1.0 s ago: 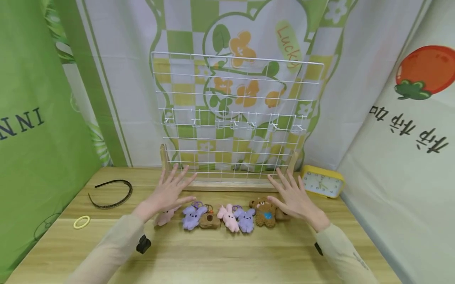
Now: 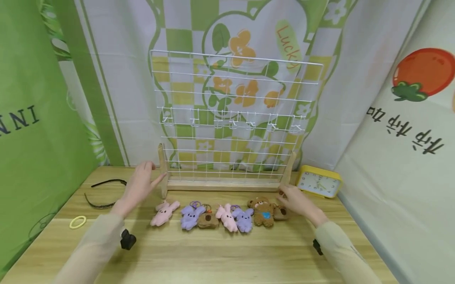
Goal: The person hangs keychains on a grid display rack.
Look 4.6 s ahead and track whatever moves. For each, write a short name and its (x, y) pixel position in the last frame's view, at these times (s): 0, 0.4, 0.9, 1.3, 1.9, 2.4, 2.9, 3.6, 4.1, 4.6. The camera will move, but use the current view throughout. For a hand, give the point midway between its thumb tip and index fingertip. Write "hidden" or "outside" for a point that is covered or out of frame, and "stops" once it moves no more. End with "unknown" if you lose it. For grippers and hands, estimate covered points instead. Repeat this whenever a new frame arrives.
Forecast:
brown capybara plush keychain: (280, 214) (280, 214) (279, 214) (280, 214) (280, 214) (281, 215) (283, 216) (281, 196) (292, 167) (301, 152)
left hand: (165, 171) (165, 165) (169, 163) (170, 168) stops
right hand: (278, 194) (277, 200) (277, 202) (276, 202) (277, 203) (277, 203) (284, 200) (290, 180) (302, 146) (309, 131)

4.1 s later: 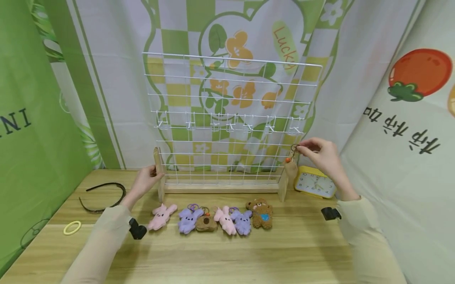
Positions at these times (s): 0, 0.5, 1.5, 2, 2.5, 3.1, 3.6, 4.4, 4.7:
brown capybara plush keychain: (291, 169) (300, 154) (294, 155) (289, 151) stops
right hand: (301, 147) (307, 133) (303, 131) (301, 130) (306, 133) (280, 183) (270, 192) (265, 199) (264, 200)

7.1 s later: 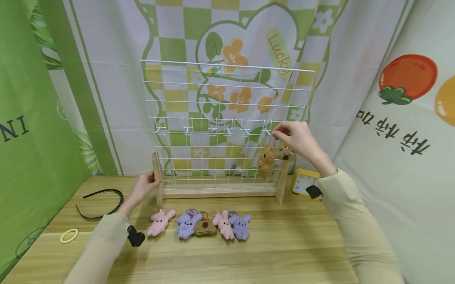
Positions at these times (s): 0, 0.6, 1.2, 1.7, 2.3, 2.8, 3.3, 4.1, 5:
right hand: (275, 134) (274, 132) (274, 131) (265, 161) (240, 209) (236, 211) (241, 210) (241, 213) (242, 214)

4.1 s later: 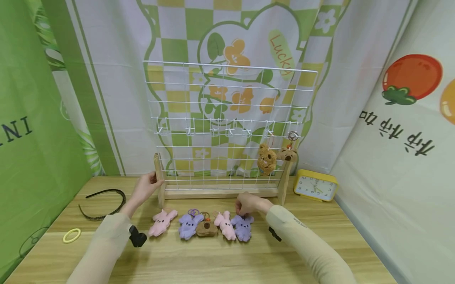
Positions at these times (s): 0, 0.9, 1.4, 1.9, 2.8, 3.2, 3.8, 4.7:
purple bunny plush keychain: (242, 228) (243, 228) (243, 229) (248, 217) (248, 160) (250, 154) (247, 154) (246, 151)
right hand: (243, 214) (244, 215) (246, 208) (250, 196) (256, 136) (254, 132) (254, 133) (247, 174)

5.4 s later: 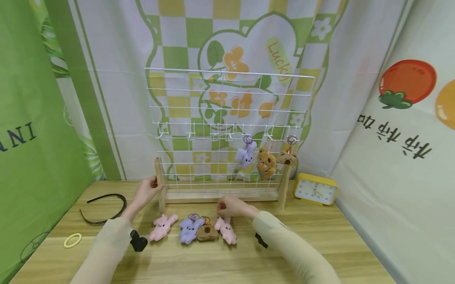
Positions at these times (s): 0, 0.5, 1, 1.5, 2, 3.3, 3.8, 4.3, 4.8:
pink bunny plush keychain: (226, 230) (226, 230) (227, 230) (226, 228) (228, 196) (229, 162) stops
right hand: (222, 212) (223, 213) (225, 208) (231, 198) (235, 172) (235, 135) (237, 137) (224, 182) (212, 211)

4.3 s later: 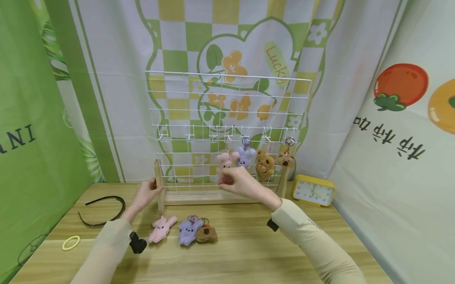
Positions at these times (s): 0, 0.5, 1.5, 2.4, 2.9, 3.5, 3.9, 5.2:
brown capybara plush keychain: (206, 234) (206, 234) (206, 234) (208, 234) (212, 206) (210, 167) (215, 159) (213, 158)
right hand: (223, 184) (211, 212) (212, 217) (217, 208) (220, 182) (219, 143) (220, 134) (217, 155)

